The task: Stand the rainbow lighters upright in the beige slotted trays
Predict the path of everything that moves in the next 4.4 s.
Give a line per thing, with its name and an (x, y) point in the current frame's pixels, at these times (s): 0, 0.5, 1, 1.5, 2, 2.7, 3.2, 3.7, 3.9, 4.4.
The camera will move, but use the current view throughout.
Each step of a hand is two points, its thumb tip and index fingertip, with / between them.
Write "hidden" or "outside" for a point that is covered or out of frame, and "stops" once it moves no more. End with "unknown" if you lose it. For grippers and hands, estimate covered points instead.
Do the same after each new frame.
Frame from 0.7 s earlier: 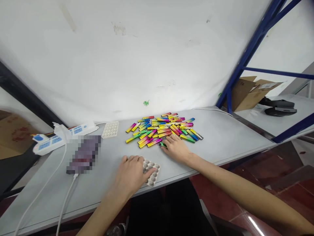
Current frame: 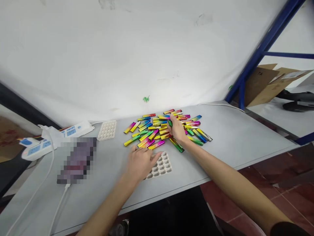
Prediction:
green and gold lighter: (171, 125) (177, 123) (175, 127) (140, 154) (140, 159) stops
magenta and gold lighter: (130, 128) (130, 128) (130, 128) (130, 128) (130, 128) (132, 129) (129, 132) (117, 136) stops
left hand: (160, 152)/(149, 161) (142, 139)/(138, 147) (141, 136)/(140, 138) (138, 135)/(140, 137) (145, 141)/(144, 140) (142, 132)/(144, 134) (127, 127)/(129, 129) (115, 131)/(120, 132) (111, 130)/(118, 131) (109, 128)/(118, 131)
right hand: (170, 115)/(174, 129) (176, 115)/(178, 128) (175, 116)/(174, 131) (142, 155)/(147, 154) (147, 148)/(147, 147) (152, 141)/(142, 137) (151, 141)/(143, 137) (161, 130)/(158, 130) (160, 131)/(157, 131) (160, 132)/(158, 133)

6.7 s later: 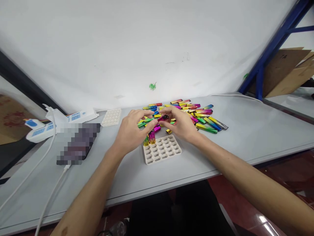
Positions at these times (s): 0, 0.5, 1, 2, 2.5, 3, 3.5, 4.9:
magenta and gold lighter: (162, 118) (144, 115) (125, 118) (118, 120) (128, 109) (154, 120) (159, 134) (158, 134)
red and gold lighter: hidden hidden (171, 129) (171, 129) (172, 123) (173, 115) (172, 117) hidden
left hand: (157, 121)/(156, 116) (148, 112)/(148, 111) (123, 108)/(125, 117) (119, 109)/(121, 113) (133, 109)/(128, 106) (154, 124)/(151, 115) (160, 135)/(163, 125) unknown
right hand: (160, 122)/(159, 114) (162, 119)/(160, 109) (171, 115)/(169, 116) (174, 118)/(171, 119) (174, 125)/(170, 122) (172, 109)/(171, 111) (168, 114)/(169, 116) (174, 115)/(173, 116)

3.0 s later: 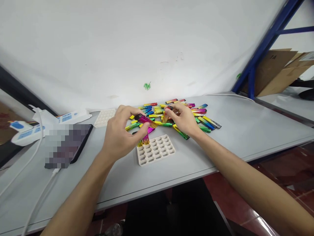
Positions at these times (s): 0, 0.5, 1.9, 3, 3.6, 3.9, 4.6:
magenta and gold lighter: (146, 121) (152, 134) stops
red and gold lighter: (167, 115) (165, 117) hidden (116, 118) (147, 103) (162, 128) (158, 131)
red and gold lighter: hidden hidden hidden (169, 118) (170, 118) (170, 109) (162, 115)
left hand: (146, 124)/(143, 116) (153, 136)/(157, 126) unknown
right hand: (166, 110)/(164, 111) (162, 115)/(163, 116) (168, 115)/(167, 116) (170, 118)/(169, 116) (171, 119)/(171, 118) (169, 112)/(169, 111) (161, 118)/(161, 113)

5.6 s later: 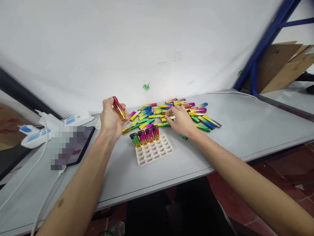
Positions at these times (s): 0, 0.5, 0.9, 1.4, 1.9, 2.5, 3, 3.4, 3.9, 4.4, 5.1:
red and gold lighter: (119, 109) (123, 115) (128, 115) (126, 107) (160, 120) (162, 129) stops
green and gold lighter: (163, 125) (163, 125) (163, 125) (165, 125) (169, 120) (168, 117) (166, 116) (158, 115) (127, 105) (126, 115) (126, 116)
left hand: (113, 94)/(118, 102) (121, 106)/(125, 109) (127, 107)/(132, 110) (132, 103)/(130, 107) (161, 122)/(160, 115) (166, 129)/(163, 126) (165, 128)/(165, 125) (155, 116)/(156, 112) (128, 102)/(129, 107) (126, 108)/(128, 118) (125, 106)/(129, 116)
right hand: (167, 116)/(167, 117) (168, 128)/(168, 123) (167, 127)/(168, 124) (168, 127)/(168, 124) (166, 122)/(165, 118) (166, 119)/(164, 115) (165, 118)/(164, 114) (160, 117)/(157, 111) (169, 111)/(168, 109) (168, 117)/(166, 113) (168, 117)/(168, 117)

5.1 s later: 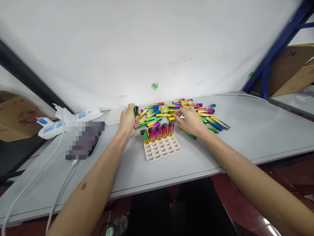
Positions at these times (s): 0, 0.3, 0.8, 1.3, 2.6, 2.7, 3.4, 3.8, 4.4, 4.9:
green and gold lighter: (136, 112) (114, 112) (141, 140) (145, 141) stops
green and gold lighter: hidden hidden hidden hidden (138, 110) (137, 111) (132, 114) (132, 114) (147, 112) (157, 136)
left hand: (135, 103)/(139, 113) (120, 110)/(118, 111) (144, 144)/(137, 138) (147, 143)/(140, 140) (143, 113)/(141, 112) unknown
right hand: (176, 116)/(176, 116) (177, 115)/(177, 116) (185, 122)/(183, 125) (190, 138)/(195, 134) (169, 112)/(165, 112) (169, 113)/(166, 112) (172, 113)/(170, 114) (177, 118)/(174, 116) (174, 116)/(170, 109) (172, 111)/(172, 104)

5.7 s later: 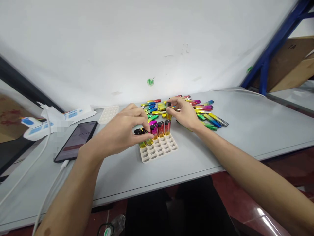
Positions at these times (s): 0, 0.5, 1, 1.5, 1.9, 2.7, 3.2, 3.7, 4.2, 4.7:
silver and gold lighter: (169, 111) (164, 112) (151, 115) (132, 112) (126, 112) (128, 108) (148, 118) (158, 135) stops
left hand: (153, 137)/(149, 134) (153, 121)/(152, 116) (152, 116)/(150, 124) (134, 104)/(134, 115) (126, 103)/(128, 116) (127, 98)/(130, 108) (150, 117)/(151, 107) (160, 133)/(162, 130) (161, 134)/(160, 131) (151, 114)/(154, 115)
right hand: (168, 109)/(167, 103) (164, 110)/(164, 104) (156, 115)/(154, 110) (172, 113)/(172, 115) (170, 116)/(170, 115) (172, 117)/(172, 114) (173, 117)/(173, 115) (173, 116)/(173, 114) stops

